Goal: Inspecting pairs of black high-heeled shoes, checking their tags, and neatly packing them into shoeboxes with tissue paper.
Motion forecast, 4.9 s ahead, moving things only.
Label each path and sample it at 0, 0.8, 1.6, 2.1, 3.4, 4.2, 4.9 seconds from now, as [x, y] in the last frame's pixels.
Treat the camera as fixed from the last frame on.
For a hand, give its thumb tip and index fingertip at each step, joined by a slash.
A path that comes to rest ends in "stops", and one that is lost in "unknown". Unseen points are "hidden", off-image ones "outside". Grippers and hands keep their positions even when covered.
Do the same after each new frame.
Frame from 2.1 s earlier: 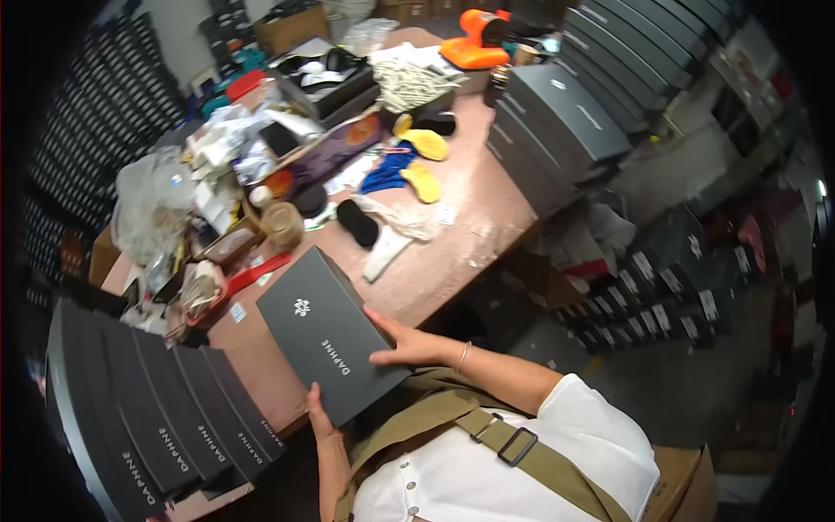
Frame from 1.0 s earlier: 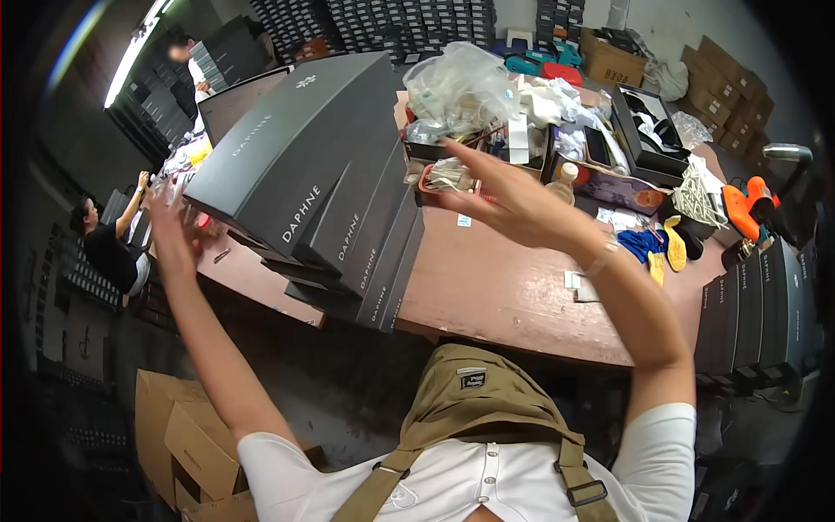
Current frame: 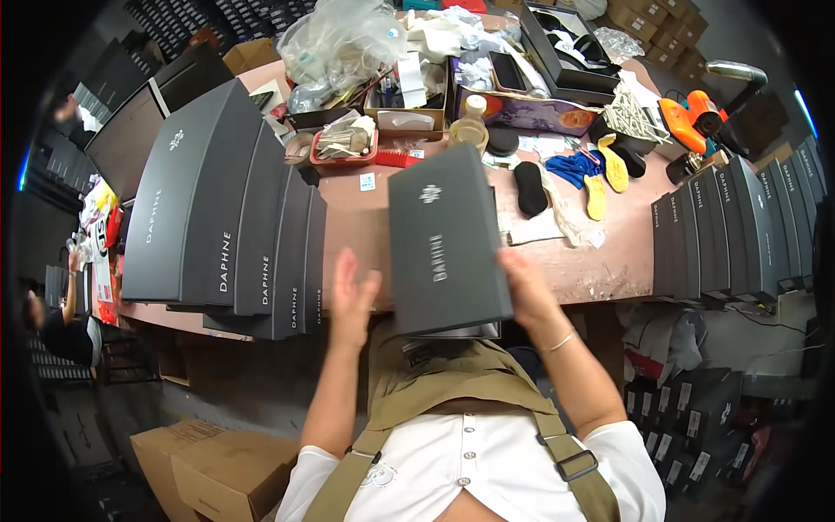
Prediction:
gray DAPHNE shoebox lid: [444, 238] [346, 263] stops
black heeled loafer with buckle: hidden hidden hidden hidden [422, 273] [390, 293] [417, 338]
white shoe dust bag: hidden [456, 242] [458, 243] [398, 263] [364, 225] stops
crumpled white paper wad: hidden hidden hidden hidden [422, 263] [453, 266] [457, 234]
left hand: [374, 274]/[351, 250] [452, 272]/[449, 262] [478, 301]/[475, 274] [385, 290]/[400, 268] [344, 268]/[382, 248] [329, 261]/[370, 251] [368, 290]/[401, 276]
right hand: [501, 251]/[483, 250] [465, 238]/[469, 220] [499, 243]/[501, 218] [419, 358]/[427, 349] [468, 329]/[483, 283] [475, 297]/[468, 271] [408, 324]/[412, 318]

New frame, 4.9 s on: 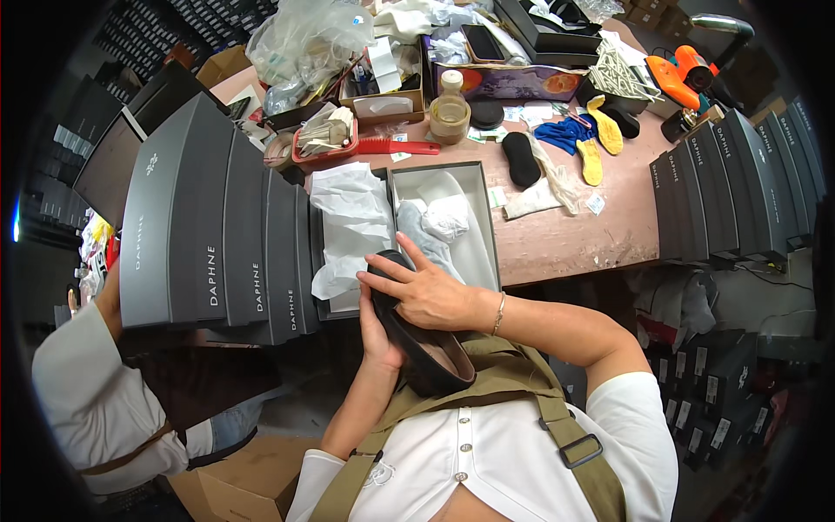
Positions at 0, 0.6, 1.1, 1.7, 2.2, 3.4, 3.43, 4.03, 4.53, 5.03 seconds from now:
black heeled loafer with buckle: [417, 326] [355, 281] [448, 312] [471, 365] [466, 366] [402, 338] [399, 338] [384, 341] [393, 359] [389, 336]
white oval toe insert: hidden [471, 251] [471, 251] [471, 251] [471, 251] [469, 250] [465, 245] [409, 347] hidden hidden
left hand: [362, 283]/[395, 264] [306, 283]/[342, 248] [358, 324]/[359, 251] [443, 472]/[415, 480] [431, 476]/[403, 467] [352, 268]/[368, 256] [354, 267]/[373, 254] [365, 278]/[385, 266] [378, 278]/[397, 266] [378, 317]/[408, 304]
right hand: [406, 313]/[410, 306] [412, 294]/[400, 292] [418, 287]/[367, 294] [458, 417]/[400, 411] [483, 436]/[427, 445] [488, 251]/[486, 235] [488, 249]/[487, 235] [434, 369]/[419, 357] [431, 345]/[432, 342] [466, 235]/[448, 194]

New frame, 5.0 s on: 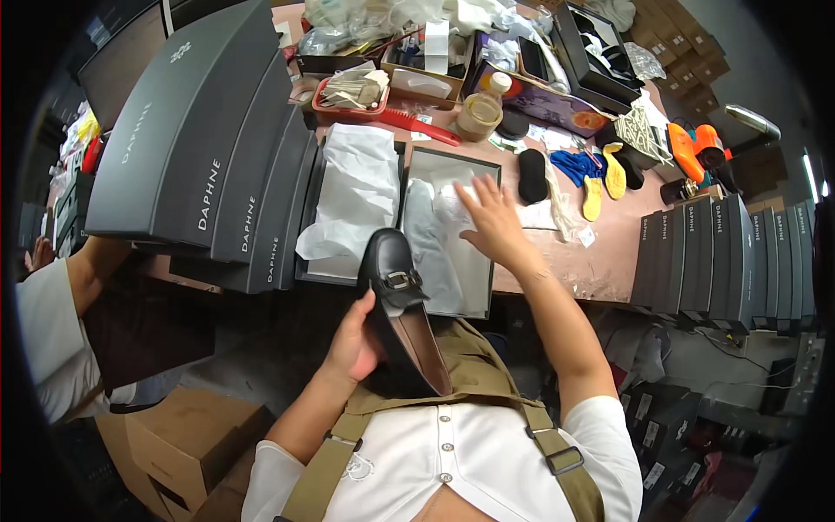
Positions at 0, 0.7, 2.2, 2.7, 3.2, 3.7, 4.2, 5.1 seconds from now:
black heeled loafer with buckle: [402, 311] [382, 263] [342, 192] [333, 201] stops
black heeled loafer with buckle: hidden hidden hidden hidden hidden [485, 311] [519, 226] [456, 292]
white shoe dust bag: [429, 248] [429, 248] [425, 240] [429, 235] [383, 243] [326, 247] [435, 239] [415, 217]
crumpled white paper wad: [453, 206] [416, 279] hidden hidden hidden hidden hidden hidden
left hand: [370, 289]/[400, 283] [369, 255]/[393, 256] [364, 213]/[352, 187] [324, 203]/[343, 195] [290, 174]/[314, 159] [156, 181]/[174, 153] [447, 252]/[451, 253] [431, 262]/[453, 258]
right hand: [468, 231]/[464, 187] [405, 294]/[424, 281] [414, 249]/[433, 217] [369, 288]/[362, 262] [475, 293]/[469, 235] [544, 297]/[523, 291] [554, 284]/[553, 259] [469, 284]/[473, 283]

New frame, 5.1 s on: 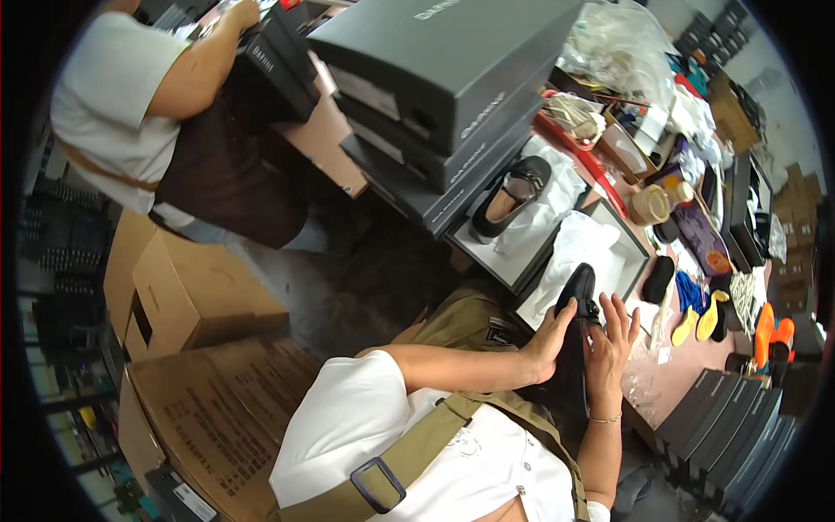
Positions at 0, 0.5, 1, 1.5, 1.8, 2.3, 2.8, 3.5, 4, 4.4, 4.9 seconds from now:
black heeled loafer with buckle: [571, 333] [565, 286] [594, 301] [552, 367] [552, 368] [573, 286] [557, 290] [515, 336] [565, 276] [592, 342] [616, 386]
left hand: [573, 297]/[578, 304] [566, 252]/[571, 239] [561, 308]/[588, 263] [531, 444]/[598, 365] [494, 436]/[557, 347] [553, 223]/[579, 208] [561, 180]/[586, 221] [528, 235]/[546, 260] [571, 224]/[578, 202] [540, 359]/[603, 274] [571, 448]/[623, 385]
right hand: [587, 332]/[592, 334] [611, 312]/[598, 306] [651, 324]/[610, 279] [576, 380]/[542, 345] [586, 375]/[535, 336] [599, 344]/[575, 311] [587, 315]/[583, 298] [533, 318]/[535, 311] [562, 329]/[550, 305] [620, 355]/[595, 295] [604, 403]/[574, 351]

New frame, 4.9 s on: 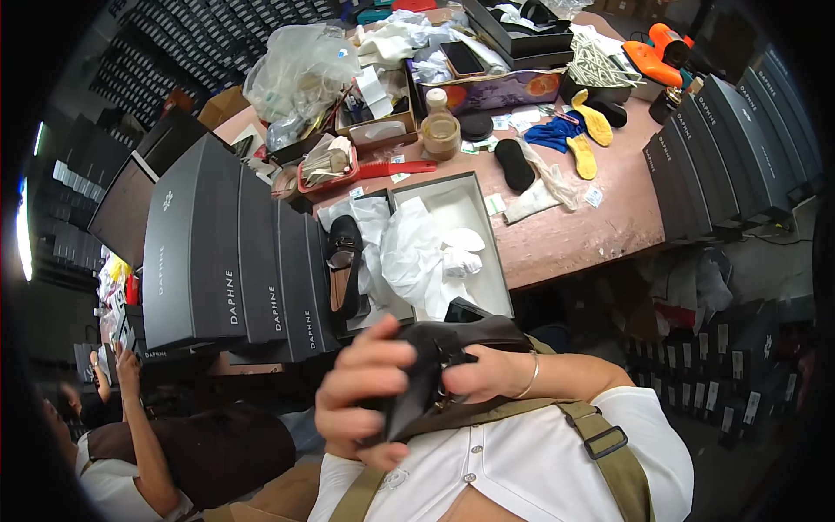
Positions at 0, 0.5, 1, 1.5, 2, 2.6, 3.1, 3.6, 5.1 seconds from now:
black heeled loafer with buckle: [437, 369] [479, 372] [484, 376] [409, 354] [405, 348] [418, 344] [418, 344] [417, 343] [437, 298]
white oval toe insert: [465, 240] [465, 240] [465, 240] [465, 240] [473, 252] [444, 370] [423, 364] hidden hidden
left hand: [413, 457]/[381, 397] [458, 496]/[452, 479] [455, 484]/[441, 473] [347, 350]/[354, 329] [342, 311]/[384, 283] [360, 307]/[402, 294] [362, 309]/[403, 301] [359, 312]/[403, 303] [377, 282]/[400, 257]
right hand: [453, 384]/[396, 370] [489, 448]/[467, 440] [504, 439]/[451, 436] [463, 402]/[446, 384] [489, 242]/[483, 242] [462, 379]/[456, 348] [468, 378]/[447, 365] [434, 360]/[428, 353] [448, 290]/[425, 238]

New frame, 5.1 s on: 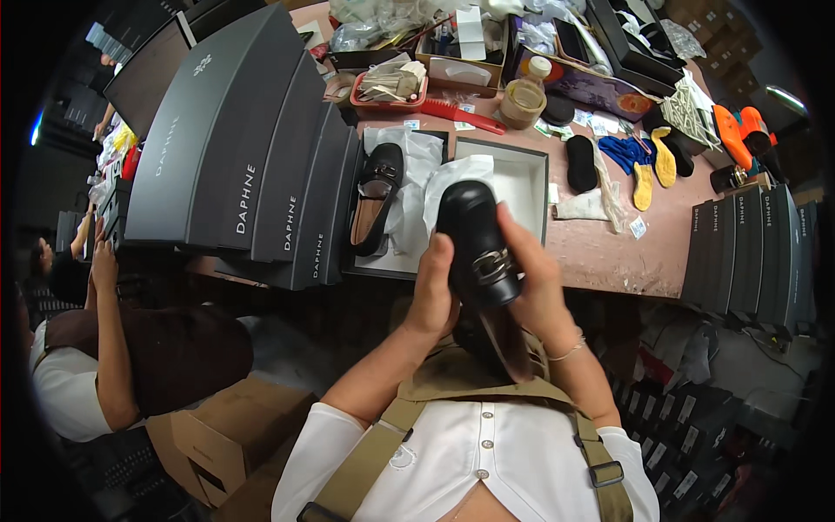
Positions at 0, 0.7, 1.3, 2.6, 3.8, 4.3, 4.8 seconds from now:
black heeled loafer with buckle: [376, 198] [378, 198] [461, 252] [458, 246] [495, 210] stops
black heeled loafer with buckle: [485, 271] [491, 220] [541, 258] [534, 245] [494, 233] [482, 231] [550, 220]
left hand: [431, 232]/[457, 211] [371, 217]/[359, 196] [442, 282]/[461, 273] [427, 286]/[459, 254] [498, 307]/[479, 265] [457, 277]/[463, 281] [410, 115]/[400, 132]
right hand: [497, 265]/[500, 204] [502, 241]/[515, 210] [552, 278]/[532, 256] [543, 269]/[520, 259] [535, 281]/[525, 253] [520, 314]/[511, 273] [603, 273]/[560, 256]

